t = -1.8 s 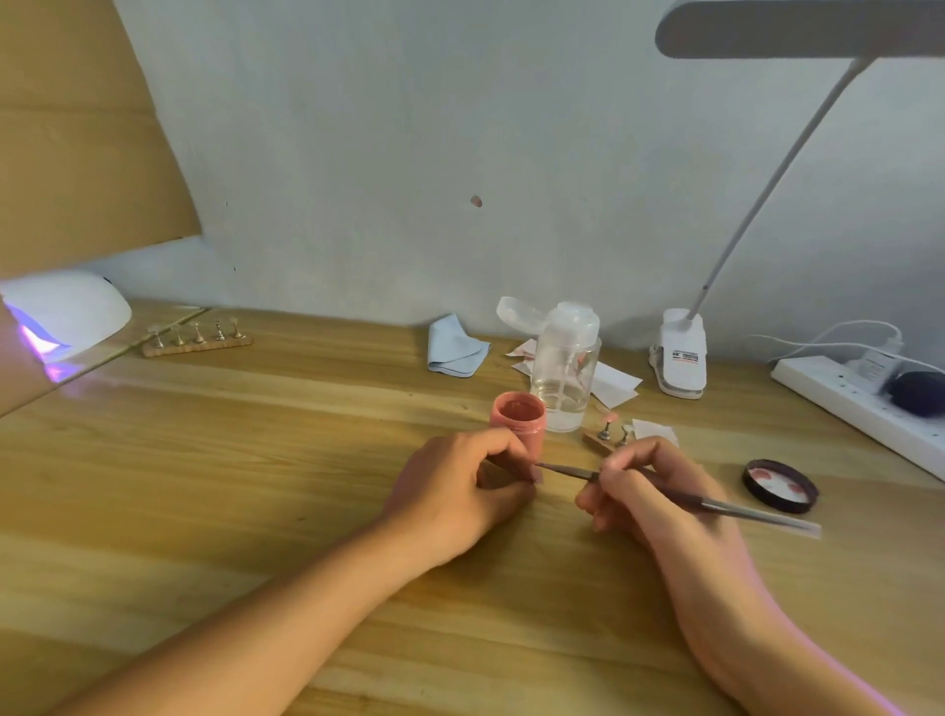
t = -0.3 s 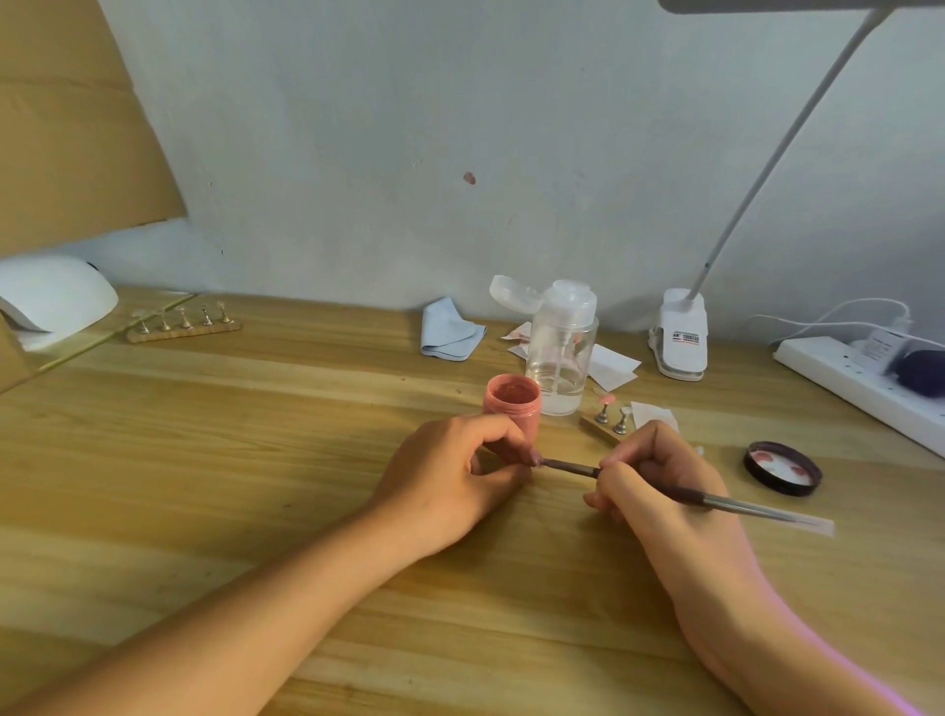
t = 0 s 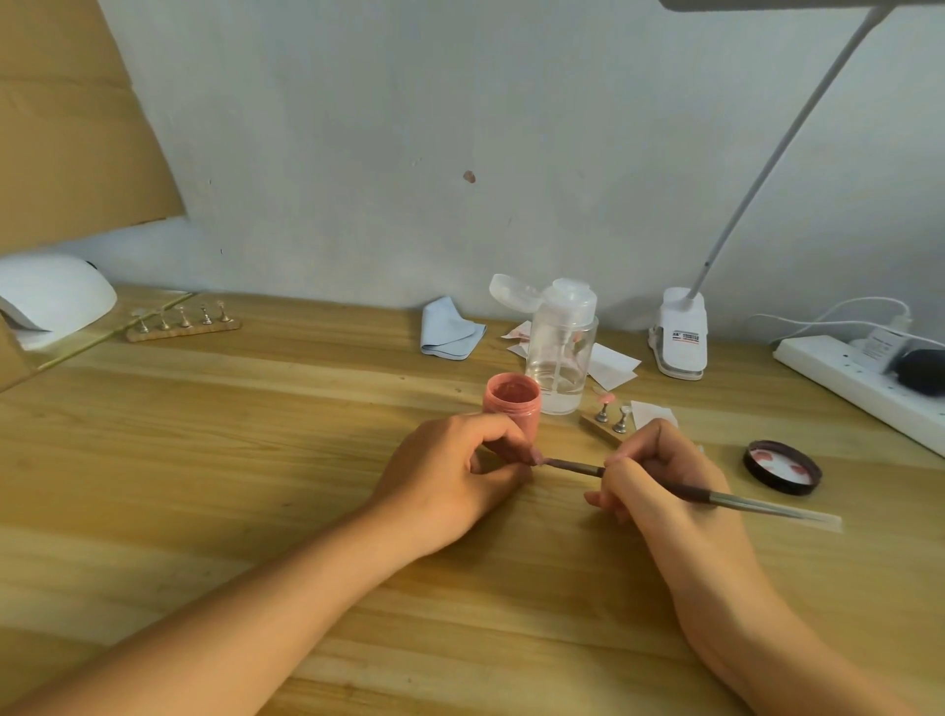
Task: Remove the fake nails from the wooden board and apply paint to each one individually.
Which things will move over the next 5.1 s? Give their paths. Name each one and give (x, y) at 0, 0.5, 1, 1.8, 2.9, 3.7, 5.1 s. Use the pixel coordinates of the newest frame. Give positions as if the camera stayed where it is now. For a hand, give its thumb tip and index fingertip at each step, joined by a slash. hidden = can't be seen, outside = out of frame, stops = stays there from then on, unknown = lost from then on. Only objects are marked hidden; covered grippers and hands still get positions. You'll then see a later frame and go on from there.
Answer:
thin nail brush: (691, 495) (697, 489) (695, 486) (688, 488) (692, 492) (687, 488) (657, 481)
right hand: (591, 469)/(611, 483) (598, 460)/(615, 473) (605, 462)/(603, 464) (603, 467)/(609, 474) (596, 456)/(615, 475) (600, 470)/(610, 472) (580, 448)/(582, 440)

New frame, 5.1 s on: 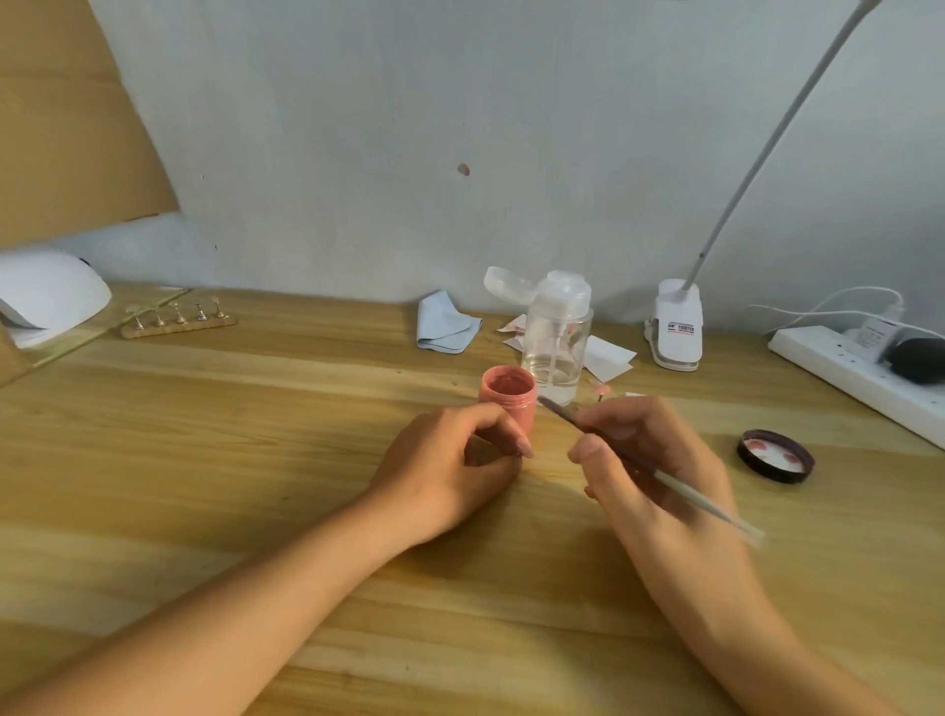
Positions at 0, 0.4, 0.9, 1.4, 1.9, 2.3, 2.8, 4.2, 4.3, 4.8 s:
thin nail brush: (650, 469) (598, 362) (557, 344) (605, 357) (666, 468) (653, 478) (657, 479) (657, 479) (659, 479) (673, 480)
pink fake nail on metal stand: (524, 449) (523, 446) (521, 439) (512, 434) (516, 443) (515, 449) (515, 449) (516, 449) (516, 450) (518, 441)
pink paint jar: (508, 394) (490, 383) stops
left hand: (516, 461)/(527, 464) (519, 460)/(530, 461) (514, 452)/(532, 452) (506, 447)/(515, 446) (517, 455)/(515, 457) (517, 456)/(514, 457) (517, 455)/(512, 459) (518, 457)/(516, 452) stops
right hand: (574, 438)/(576, 430) (570, 346)/(581, 357) (525, 334)/(534, 352) (575, 342)/(567, 346) (586, 440)/(597, 448) (567, 458)/(581, 458) (566, 452)/(581, 458) (575, 456)/(585, 460) (576, 454)/(586, 460) (591, 460)/(595, 454)

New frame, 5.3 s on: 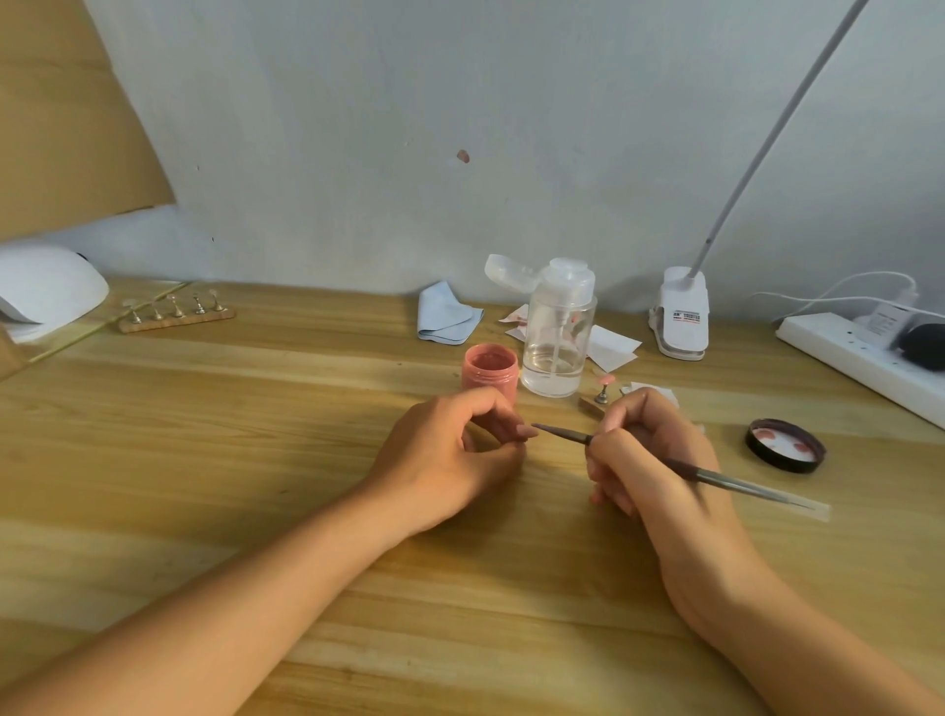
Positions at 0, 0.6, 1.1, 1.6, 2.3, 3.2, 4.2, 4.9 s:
thin nail brush: (681, 468) (677, 472) (695, 458) (699, 464) (706, 463) (696, 462) (630, 469) (710, 416)
pink fake nail on metal stand: (526, 431) (533, 435) (532, 435) (528, 428) (526, 429) (525, 428) (565, 424) (643, 395)
left hand: (521, 448)/(526, 444) (522, 448)/(537, 447) (524, 447)/(534, 447) (526, 437)/(531, 432) (525, 439)/(527, 437) (526, 437)/(530, 435) (554, 432)/(556, 429) (580, 444)/(575, 419)
right hand: (596, 447)/(597, 445) (587, 450)/(595, 442) (609, 425)/(613, 429) (608, 436)/(607, 440) (605, 429)/(615, 445) (599, 429)/(612, 442) (558, 449)/(603, 404) (628, 400)/(684, 355)

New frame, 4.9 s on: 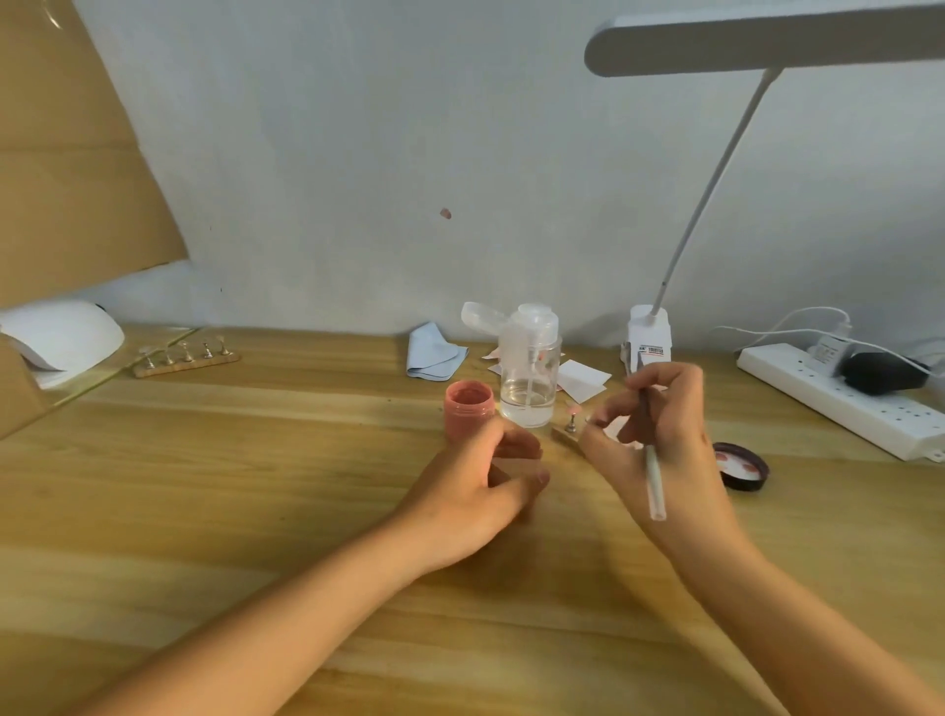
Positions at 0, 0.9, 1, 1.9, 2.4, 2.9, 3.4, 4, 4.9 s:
thin nail brush: (650, 440) (672, 448) (672, 450) (655, 462) (648, 397) (510, 361) (614, 379) (769, 496) (771, 497)
wooden nail stand board: (570, 440) (597, 457) (597, 458) (597, 461) (600, 470) (580, 465) (591, 463) (618, 467) (616, 468)
pink fake nail on metal stand: (594, 424) (632, 436) (633, 438) (621, 452) hidden hidden hidden (620, 451) (619, 452)
left hand: (545, 469)/(541, 446) (594, 467)/(560, 414) (601, 470)/(569, 417) (590, 468)/(571, 455) (605, 468)/(586, 447) (596, 466)/(566, 467) (601, 464)/(576, 459) (600, 469)/(600, 445) (599, 469)/(601, 446)
right hand: (582, 429)/(626, 388) (620, 446)/(657, 402) (620, 448)/(655, 405) (616, 469)/(634, 422) (588, 342)/(609, 351) (475, 368)/(489, 370) (578, 335)/(578, 352) (681, 451)/(704, 467) (679, 458)/(696, 469)

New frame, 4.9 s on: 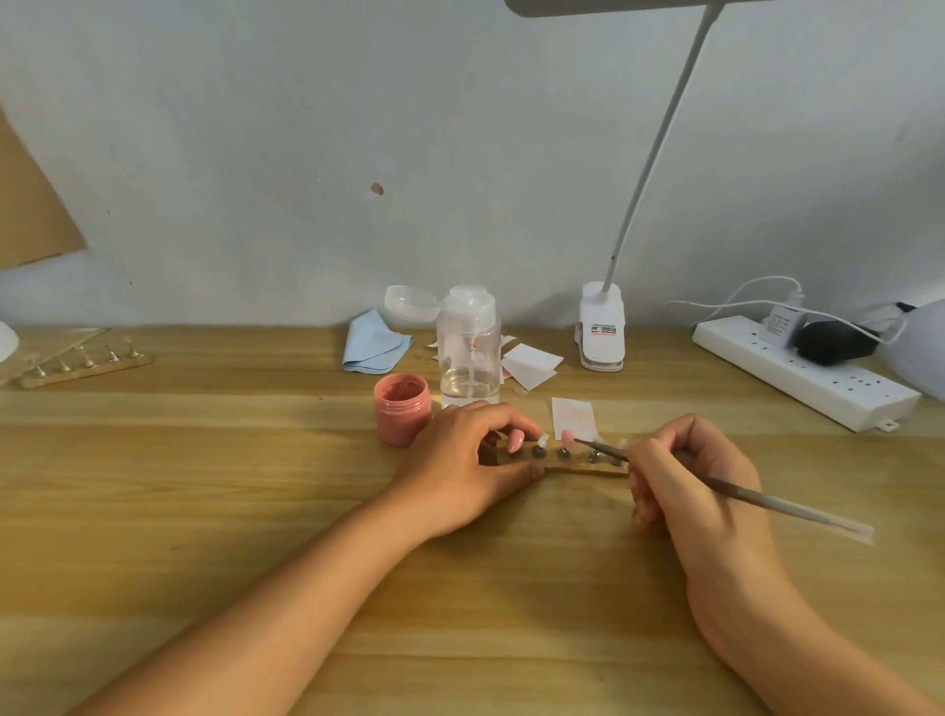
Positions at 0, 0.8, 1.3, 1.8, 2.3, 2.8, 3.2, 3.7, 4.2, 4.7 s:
thin nail brush: (721, 487) (714, 490) (720, 490) (712, 489) (719, 489) (713, 490) (726, 493) (623, 504) (634, 502) (582, 570)
wooden nail stand board: (563, 461) (563, 461) (563, 460) (563, 461) (564, 460) (564, 461) (561, 463) (565, 465) (564, 454) (513, 442)
pink fake nail on metal stand: (565, 443) (566, 443) (566, 443) (567, 444) (567, 443) (567, 442) (556, 447) (558, 455) (557, 431) (545, 437)
clear fake nail on metal stand: (595, 452) (598, 448) (598, 448) (600, 447) (595, 453) (595, 453) (586, 452) (590, 458) (592, 454) (525, 497)
left hand: (545, 463)/(546, 438) (545, 462)/(547, 440) (545, 462)/(546, 440) (545, 462)/(546, 441) (545, 462)/(545, 441) (546, 462)/(547, 441) (538, 468)/(536, 444) (545, 474)/(539, 449) (534, 451)/(546, 394) (527, 502)/(551, 510)
right hand: (625, 448)/(642, 460) (615, 448)/(642, 469) (619, 447)/(646, 469) (615, 447)/(642, 469) (622, 447)/(645, 464) (624, 447)/(649, 465) (650, 401)/(642, 401) (596, 464)/(592, 449) (605, 457)/(604, 442) (528, 518)/(522, 488)

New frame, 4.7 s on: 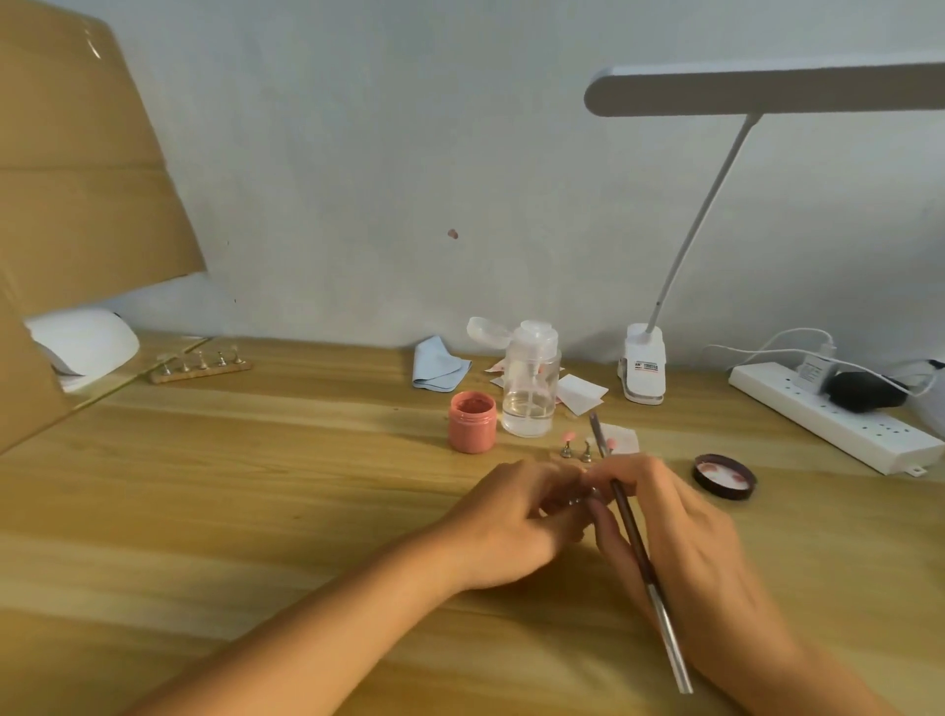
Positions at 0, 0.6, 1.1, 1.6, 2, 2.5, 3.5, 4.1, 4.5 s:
thin nail brush: (639, 554) (520, 369) (530, 375) (624, 486) (609, 492) (613, 466) (608, 461) (612, 490) (612, 492)
clear fake nail on metal stand: (589, 496) (502, 455) (500, 466) stops
left hand: (588, 502)/(608, 511) (488, 455)/(512, 478) (491, 473)/(508, 463) (507, 479)/(503, 474) (507, 483)/(497, 479) (509, 483)/(506, 478) stops
right hand: (593, 511)/(591, 484) (494, 370)/(491, 384) (501, 365)/(503, 380) (551, 455)/(557, 462) (535, 469)/(546, 477) (546, 434)/(544, 422) (562, 441)/(552, 445) (546, 471)/(556, 477) (547, 472)/(557, 478)

